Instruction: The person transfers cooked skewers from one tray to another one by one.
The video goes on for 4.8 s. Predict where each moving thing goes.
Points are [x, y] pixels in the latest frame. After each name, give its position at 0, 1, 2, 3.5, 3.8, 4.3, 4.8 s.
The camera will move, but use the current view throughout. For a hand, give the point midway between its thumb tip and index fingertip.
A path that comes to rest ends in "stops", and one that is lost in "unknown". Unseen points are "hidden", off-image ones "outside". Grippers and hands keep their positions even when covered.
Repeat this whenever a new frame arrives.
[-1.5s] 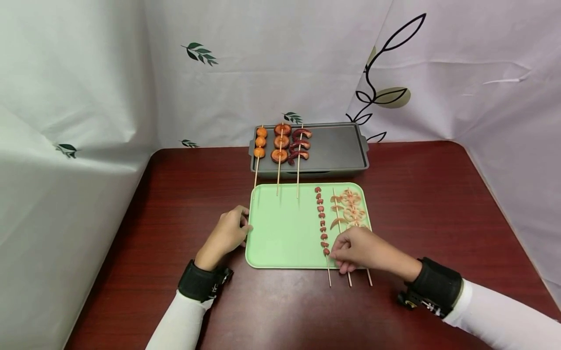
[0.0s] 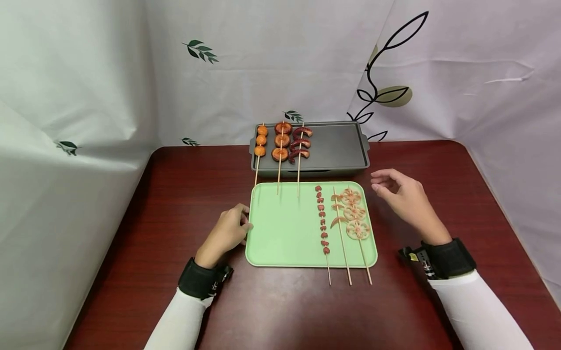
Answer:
left hand: [252, 219] [252, 220] [249, 216] [296, 170] [302, 178] stops
right hand: [377, 181] [371, 219] stops

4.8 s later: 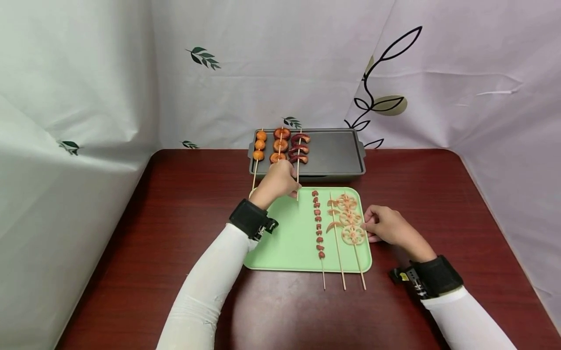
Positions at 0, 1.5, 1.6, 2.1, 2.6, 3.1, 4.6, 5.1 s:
dark red octopus tentacle skewer: [299, 157] [311, 172] [311, 175] [305, 191] [301, 211] [297, 219] [301, 226] [300, 226]
left hand: [298, 185] [308, 205] [308, 208] [302, 228] [297, 249] [295, 257] [304, 261] [291, 245]

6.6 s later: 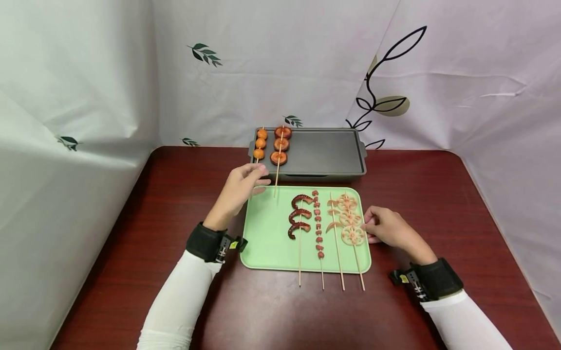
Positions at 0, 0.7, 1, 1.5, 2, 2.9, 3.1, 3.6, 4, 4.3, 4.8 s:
brown mushroom cap skewer: [279, 157] [279, 157] [279, 157] [280, 155] [279, 156] [279, 165] [280, 169] [279, 185] [278, 197] [277, 206] [278, 222]
left hand: [265, 165] [271, 167] [275, 171] [280, 173] [280, 174] [281, 191] [281, 196] [280, 215] [279, 231] [278, 242] [279, 259]

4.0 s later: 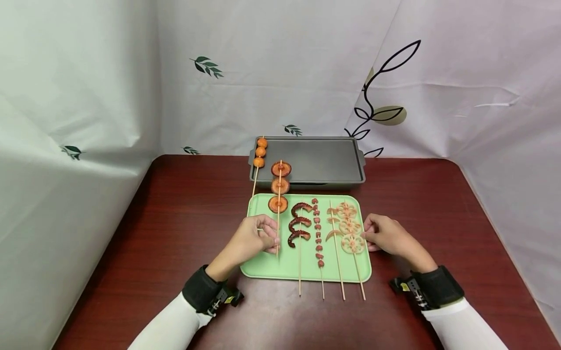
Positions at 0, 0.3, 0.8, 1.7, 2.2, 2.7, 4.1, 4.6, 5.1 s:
brown mushroom cap skewer: [278, 204] [277, 214] [278, 230] [278, 236] stops
left hand: [279, 238] [278, 249] [279, 266] [280, 269] [278, 263] [259, 229] [246, 187] [254, 190] [256, 197]

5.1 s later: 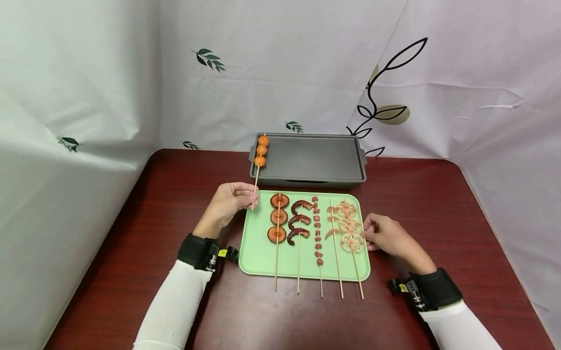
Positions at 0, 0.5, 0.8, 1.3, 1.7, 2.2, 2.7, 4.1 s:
orange meatball skewer: [260, 161] [257, 169] [257, 179] [258, 198] [257, 212] [258, 223] [258, 225] [262, 228]
left hand: [256, 194] [257, 208] [255, 221] [252, 245] [248, 259] [249, 271] [249, 271] unknown

